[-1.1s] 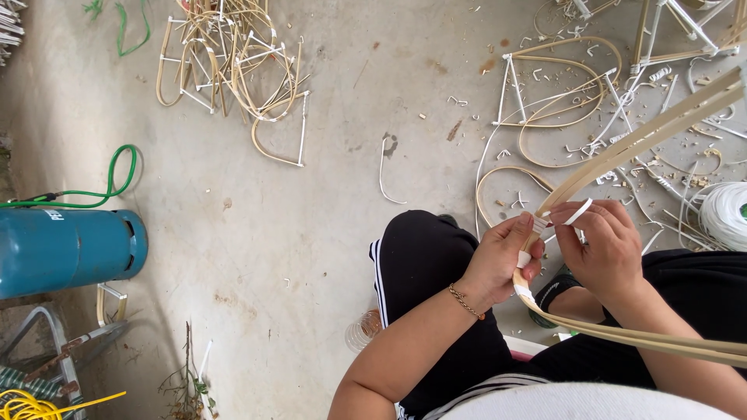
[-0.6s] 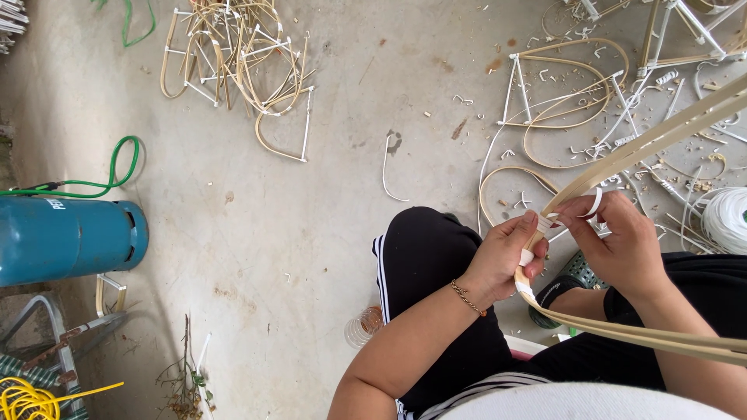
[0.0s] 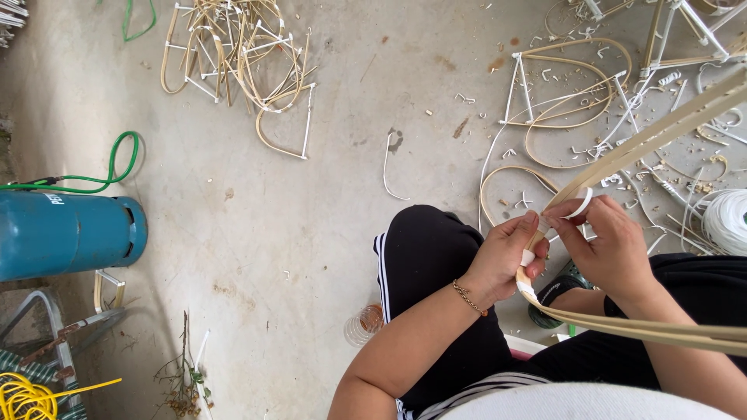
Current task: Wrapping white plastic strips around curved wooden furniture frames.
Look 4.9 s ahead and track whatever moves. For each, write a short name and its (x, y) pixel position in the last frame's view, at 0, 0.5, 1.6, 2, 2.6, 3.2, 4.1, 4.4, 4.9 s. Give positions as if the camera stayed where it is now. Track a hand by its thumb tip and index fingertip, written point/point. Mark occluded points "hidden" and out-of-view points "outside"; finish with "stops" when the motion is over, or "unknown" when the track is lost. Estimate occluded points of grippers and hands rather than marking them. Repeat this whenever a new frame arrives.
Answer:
curved wooden frame: (540, 226) (539, 224) (538, 219) (536, 217) (539, 217) (537, 219) (529, 208) (532, 208) (529, 142)
white plastic strip: (582, 205) (576, 204) (582, 205) (572, 203) (576, 194) (575, 200) (561, 196) (560, 182) (559, 211)
left hand: (533, 212)/(550, 228) (528, 207)/(546, 226) (528, 203)/(547, 222) (526, 201)/(544, 221) (529, 203)/(541, 225) (528, 202)/(547, 220) (519, 191)/(536, 211) (515, 192)/(532, 211) (515, 180)/(539, 188)
right hand: (559, 220)/(558, 211) (548, 221)/(554, 213) (556, 211)/(562, 205) (551, 217)/(553, 206) (553, 212)/(557, 201) (553, 211)/(558, 201) (528, 228)/(533, 212) (536, 237)/(547, 229) (601, 283)/(591, 285)

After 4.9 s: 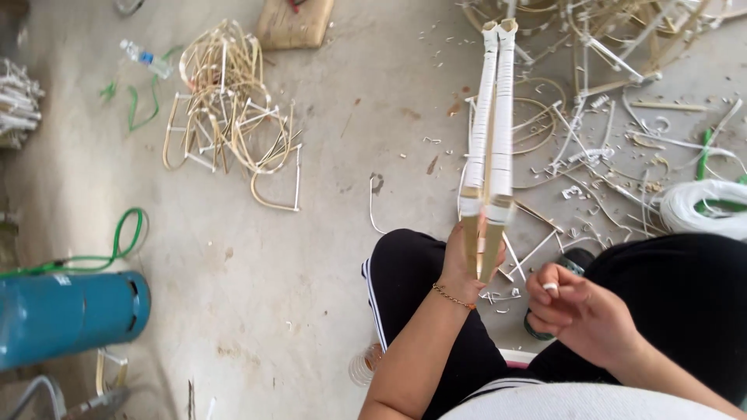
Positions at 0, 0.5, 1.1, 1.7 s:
curved wooden frame: (488, 175) (515, 147) (551, 58) (533, 170)
white plastic strip: (521, 231) (524, 258) (564, 222) (637, 257)
left hand: (482, 209)/(504, 213) (513, 184)/(532, 191) (597, 130)/(605, 117) (617, 162)/(620, 167)
right hand: (565, 290)/(558, 293) outside (610, 320)/(625, 295) (623, 320)/(643, 305)

